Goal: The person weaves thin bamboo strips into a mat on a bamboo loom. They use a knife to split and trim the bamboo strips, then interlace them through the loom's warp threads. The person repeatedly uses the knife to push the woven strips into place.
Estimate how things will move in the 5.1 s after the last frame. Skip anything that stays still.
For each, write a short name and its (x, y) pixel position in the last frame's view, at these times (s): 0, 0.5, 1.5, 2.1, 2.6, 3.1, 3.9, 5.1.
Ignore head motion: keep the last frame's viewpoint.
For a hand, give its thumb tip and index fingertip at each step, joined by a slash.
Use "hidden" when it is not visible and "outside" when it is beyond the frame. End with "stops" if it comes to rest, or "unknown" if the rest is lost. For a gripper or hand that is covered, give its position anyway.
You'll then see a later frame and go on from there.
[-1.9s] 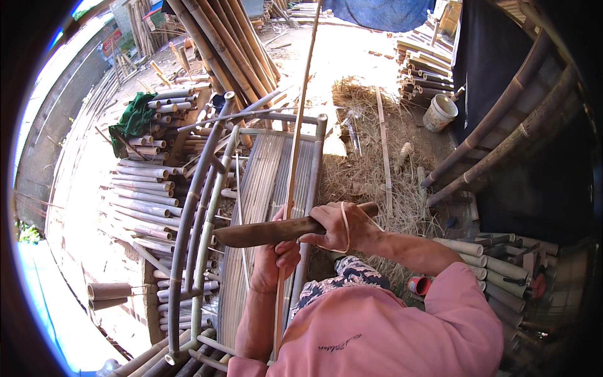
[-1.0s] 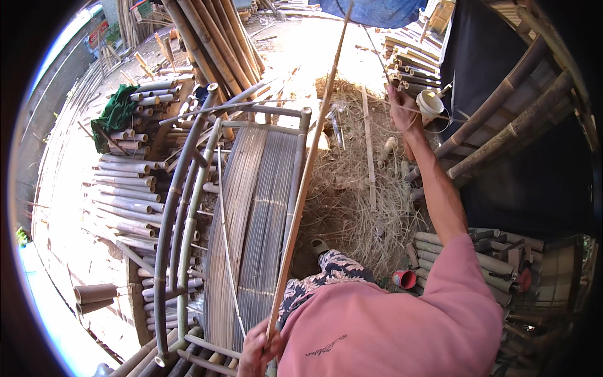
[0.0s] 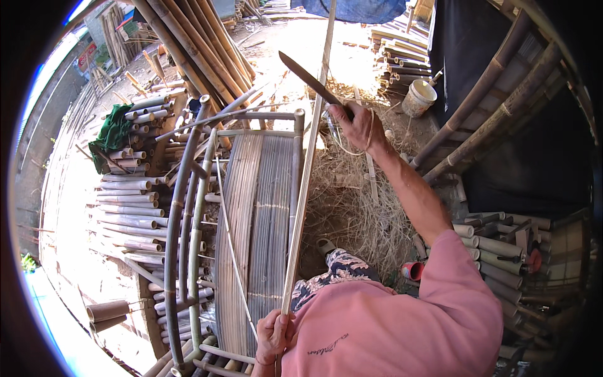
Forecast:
machete knife with wooden handle: (330, 97) (284, 165) (323, 115) (375, 59) (366, 78) (314, 135) (367, 73) (334, 139)
long thin bamboo strip: (308, 165) (275, 170) (312, 150) (342, 154) (311, 145) (309, 143) (335, 168) (332, 119)
left hand: (282, 313)/(293, 318) (268, 241)/(272, 226) (302, 243)/(308, 243) (311, 306)/(318, 318) (310, 242)/(310, 236) (307, 196)/(307, 189) (281, 305)/(287, 300) (339, 160)/(337, 157)
right hand: (332, 111)/(343, 126) (277, 173)/(282, 180) (327, 129)/(339, 133) (375, 66)/(380, 79) (371, 85)/(376, 100) (322, 144)/(330, 145) (375, 82)/(384, 88) (347, 127)/(349, 134)

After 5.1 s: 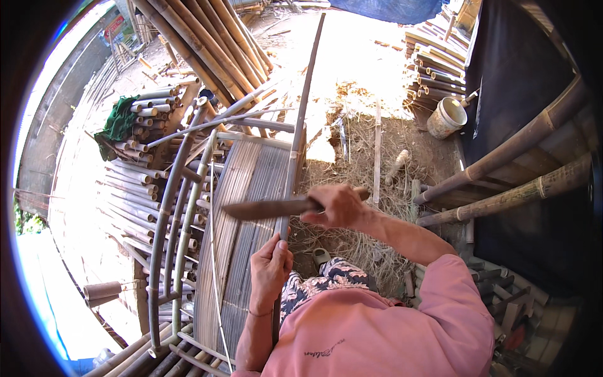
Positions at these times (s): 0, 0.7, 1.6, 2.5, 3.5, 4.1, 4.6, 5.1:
machete knife with wooden handle: (292, 206) (331, 139) (386, 110) (335, 139) (328, 100) (223, 107) (181, 136) (209, 109)
long thin bamboo strip: (291, 184) (297, 188) (327, 188) (308, 191) (269, 249) (204, 249) (198, 256) (204, 204)
left hand: (284, 245)/(288, 234) (277, 305)/(285, 298) (284, 292)/(291, 285) (297, 259)/(295, 249) (248, 296)/(247, 305) (196, 256)/(203, 265) (184, 266)/(194, 276) (202, 204)/(207, 213)
right hand: (308, 197)/(319, 196) (336, 147)/(351, 148) (392, 102)/(384, 126) (336, 163)/(347, 166) (353, 79)/(352, 88) (254, 88)/(262, 95) (222, 114)/(229, 121) (246, 98)/(253, 102)

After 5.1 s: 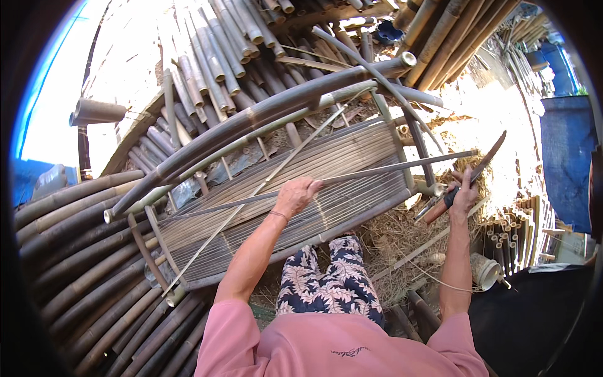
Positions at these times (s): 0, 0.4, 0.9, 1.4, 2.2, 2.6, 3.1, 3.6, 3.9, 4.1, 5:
machete knife with wooden handle: (468, 179) (476, 164) (366, 167) (360, 156) (360, 156) (360, 156) (360, 156) (360, 156) (360, 156) (360, 156) (359, 179)
long thin bamboo strip: (320, 183) (316, 175) (308, 149) (309, 154) (298, 140) (311, 171) (308, 158) (309, 147) (302, 145) (304, 148) (287, 165)
long thin bamboo strip: (253, 194) (253, 194) (253, 194) (288, 161) (302, 186) stops
left hand: (320, 184)/(312, 190) (300, 174)/(289, 182) (294, 151)/(288, 147) (287, 152)/(286, 144) (289, 145)/(284, 132) (292, 185)/(290, 173) (270, 194)/(263, 184) (276, 159)/(268, 153) (271, 158)/(261, 162) (273, 158)/(263, 163) (286, 162)/(276, 159)
right hand: (470, 171)/(463, 172) (462, 173)/(461, 168) (367, 184)/(370, 171) (328, 131)/(332, 136) (438, 292)/(450, 288) (367, 170)/(372, 157) (358, 137)/(357, 131) (353, 126)/(351, 116) (346, 132)/(345, 118) (348, 135)/(347, 120) (382, 195)/(382, 183)

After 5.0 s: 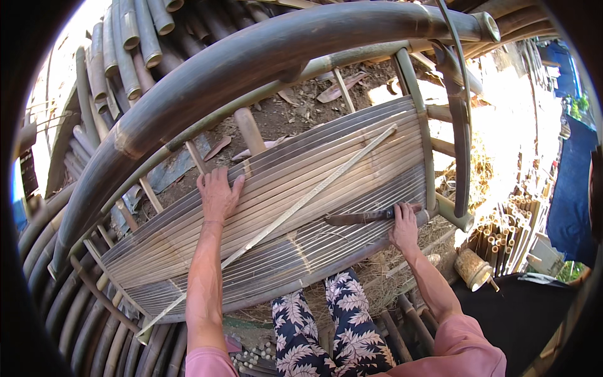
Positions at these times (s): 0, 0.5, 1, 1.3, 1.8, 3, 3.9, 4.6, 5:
machete knife with wooden handle: (372, 217) (412, 228) (405, 153) (404, 147) (403, 151) outside outside outside outside
long thin bamboo strip: (247, 168) (248, 161) (236, 161) (236, 161) (236, 161) (236, 161) hidden hidden hidden
long thin bamboo strip: (278, 221) (278, 221) (278, 221) (278, 221) (278, 221) (258, 338) outside outside outside
left hand: (242, 177)/(225, 169) (227, 166)/(222, 169) (268, 146)/(260, 128) (275, 139)/(277, 144) (158, 197)/(156, 195) unknown
right hand: (396, 221)/(397, 203) (426, 250)/(432, 230) (395, 189)/(397, 159) (397, 189)/(400, 159) (397, 189)/(400, 159) outside/(379, 374) outside outside outside

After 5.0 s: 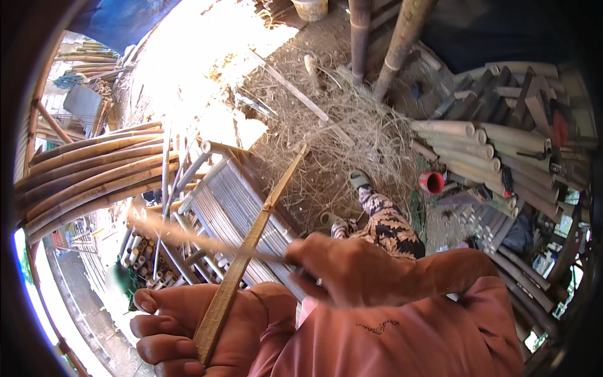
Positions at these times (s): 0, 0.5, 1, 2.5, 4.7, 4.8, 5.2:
machete knife with wooden handle: (250, 253) (274, 214) (311, 170) (263, 158) (328, 147) (324, 147) (293, 145)
long thin bamboo strip: (256, 231) (247, 234) (235, 203) (273, 159) hidden (260, 171) (271, 224)
left hand: outside/(200, 362) outside/(185, 358) (109, 317)/(123, 265) (230, 128)/(239, 127) unknown
right hand: (294, 278)/(297, 253) (295, 235)/(301, 227) (316, 184)/(324, 180) (292, 149)/(296, 146) (329, 150)/(335, 149) (326, 152)/(331, 151) (288, 145)/(289, 153)

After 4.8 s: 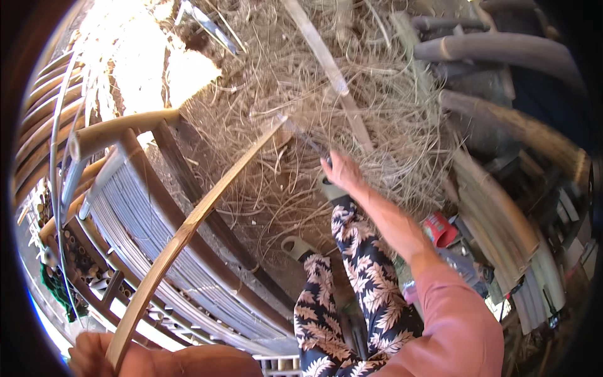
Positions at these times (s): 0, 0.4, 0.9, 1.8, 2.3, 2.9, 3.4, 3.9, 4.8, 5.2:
machete knife with wooden handle: (322, 153) (299, 275) hidden hidden hidden hidden hidden hidden hidden hidden
long thin bamboo strip: (187, 231) outside outside outside hidden outside hidden hidden hidden hidden
right hand: (323, 163)/(333, 163) (283, 285)/(275, 280) unknown

